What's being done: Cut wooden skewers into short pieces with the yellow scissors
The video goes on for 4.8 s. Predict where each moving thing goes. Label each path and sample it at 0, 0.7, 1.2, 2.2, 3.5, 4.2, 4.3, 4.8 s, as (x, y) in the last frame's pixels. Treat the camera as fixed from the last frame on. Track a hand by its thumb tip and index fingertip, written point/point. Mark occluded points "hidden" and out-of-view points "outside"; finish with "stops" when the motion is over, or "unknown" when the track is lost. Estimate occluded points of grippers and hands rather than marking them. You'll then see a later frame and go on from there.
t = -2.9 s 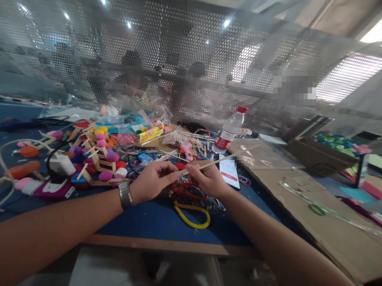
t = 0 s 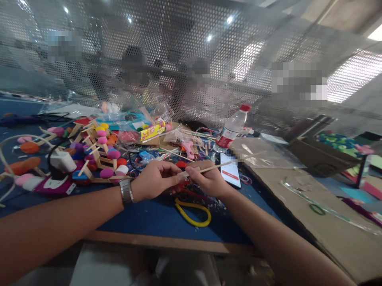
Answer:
long wooden skewer: (220, 165) (217, 160) (213, 158) (200, 157) (196, 154) stops
short wooden stick piece: (184, 174) (183, 175) (184, 180) (184, 186) hidden hidden hidden hidden
left hand: (191, 179)/(184, 180) (192, 180)/(182, 181) (192, 179)/(182, 182) (190, 192)/(185, 191) (189, 191)/(184, 194) (188, 190)/(183, 195) stops
right hand: (186, 167)/(196, 186) (185, 168)/(194, 184) (183, 169)/(189, 186) (179, 176)/(187, 190) (177, 177)/(185, 192) (176, 178)/(187, 192) (176, 178)/(186, 192) (181, 176)/(190, 189)

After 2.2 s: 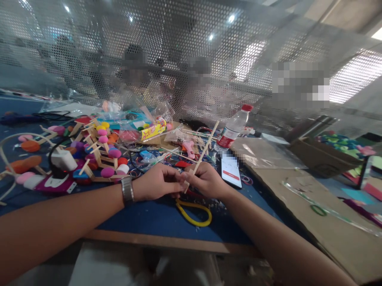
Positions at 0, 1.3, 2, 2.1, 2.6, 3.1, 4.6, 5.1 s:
left hand: (191, 191)/(186, 190) (191, 191)/(185, 194) (189, 190)/(184, 195) (189, 190)/(184, 195) (188, 188)/(184, 193) (189, 190)/(182, 195) (193, 194)/(181, 197) (193, 196)/(185, 196)

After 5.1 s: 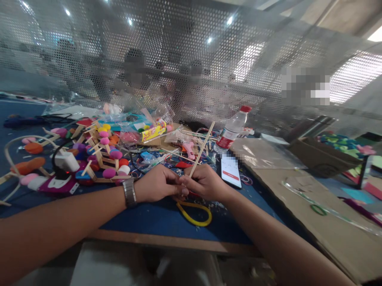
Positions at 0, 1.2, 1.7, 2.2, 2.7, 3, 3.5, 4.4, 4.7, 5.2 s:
yellow-handled scissors: (189, 205) (189, 205) (189, 205) (189, 205) (188, 204) (188, 203) (189, 196) (221, 177) (215, 174) (212, 184)
long wooden skewer: (199, 156) (200, 156) (199, 157) (196, 150) (176, 137) (178, 136) (192, 134) (182, 141) (186, 142) (189, 155)
short wooden stick piece: hidden hidden hidden (183, 176) (175, 160) (176, 160) (180, 168) (176, 163) (178, 167) (182, 176)
left hand: (193, 196)/(185, 196) (194, 197)/(188, 195) (194, 197)/(188, 194) (194, 186)/(185, 189) (186, 165)/(181, 168) (188, 168)/(183, 170) (187, 174)/(186, 174) (187, 171)/(182, 175) (189, 174)/(182, 178) (193, 184)/(184, 190)
right hand: (179, 179)/(191, 192) (180, 178)/(193, 190) (180, 178)/(192, 191) (201, 166)/(192, 183) (189, 210)/(185, 190) (192, 207)/(182, 193) (199, 197)/(184, 187) (217, 185)/(203, 167) (214, 184)/(194, 161) (217, 197)/(192, 180)

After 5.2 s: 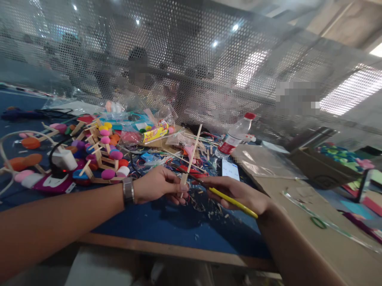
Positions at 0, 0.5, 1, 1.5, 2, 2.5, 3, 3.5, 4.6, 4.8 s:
yellow-handled scissors: (216, 191) (215, 195) (215, 195) (213, 194) (213, 194) (214, 194) (215, 194) (217, 198) stops
long wooden skewer: (192, 160) (194, 164) (195, 163) (194, 162) (193, 162) (192, 162) (192, 165) (195, 167) (199, 167) (199, 167)
right hand: (220, 205)/(193, 184) (219, 207)/(195, 188) (212, 201)/(200, 193) (213, 199)/(201, 194) (210, 199)/(201, 192) (211, 198)/(199, 192) (211, 199)/(200, 194) (213, 205)/(200, 196) (218, 205)/(203, 200) (216, 206)/(200, 199)

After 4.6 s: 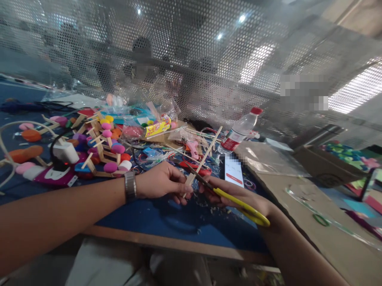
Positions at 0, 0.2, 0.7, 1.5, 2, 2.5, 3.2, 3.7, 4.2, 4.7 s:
yellow-handled scissors: (223, 194) (222, 194) (221, 195) (219, 196) (219, 201) (221, 201) (221, 201) (221, 197) (225, 179) (214, 177)
long wooden skewer: (203, 161) (203, 161) (199, 164) (199, 165) (202, 165) (203, 166) (201, 167) (203, 165) (220, 149) (221, 146)
left hand: (200, 191)/(188, 197) (200, 191)/(188, 196) (200, 192)/(187, 196) (199, 193)/(186, 197) (200, 200)/(187, 200) (201, 196)/(186, 199) (202, 196)/(189, 200) (201, 190)/(190, 194) (185, 180)/(180, 183) (178, 167)/(183, 153)
right hand: (222, 200)/(205, 195) (220, 201)/(203, 194) (217, 200)/(201, 195) (211, 200)/(204, 198) (215, 215)/(207, 203) (213, 212)/(195, 184) (213, 212)/(193, 190) (214, 210)/(206, 199) (213, 191)/(209, 176) (199, 186)/(201, 169)

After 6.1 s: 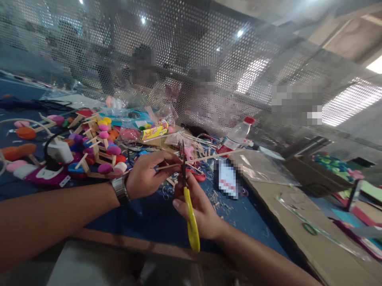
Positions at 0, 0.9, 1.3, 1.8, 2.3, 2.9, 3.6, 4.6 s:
long wooden skewer: (200, 159) (197, 159) (199, 160) (204, 157) (214, 154) (222, 157) (196, 128) (215, 141)
left hand: (180, 168)/(180, 165) (182, 171)/(180, 169) (182, 169)/(181, 169) (180, 170)/(177, 174) (179, 170)/(176, 177) (179, 175)/(182, 184) (179, 163)/(176, 174) (179, 165)/(178, 179)
right hand: (170, 200)/(176, 186) (182, 199)/(177, 188) (186, 198)/(175, 188) (179, 200)/(173, 180) (175, 198)/(177, 170) (173, 197)/(182, 171) (173, 194)/(179, 171) (179, 190)/(178, 171)

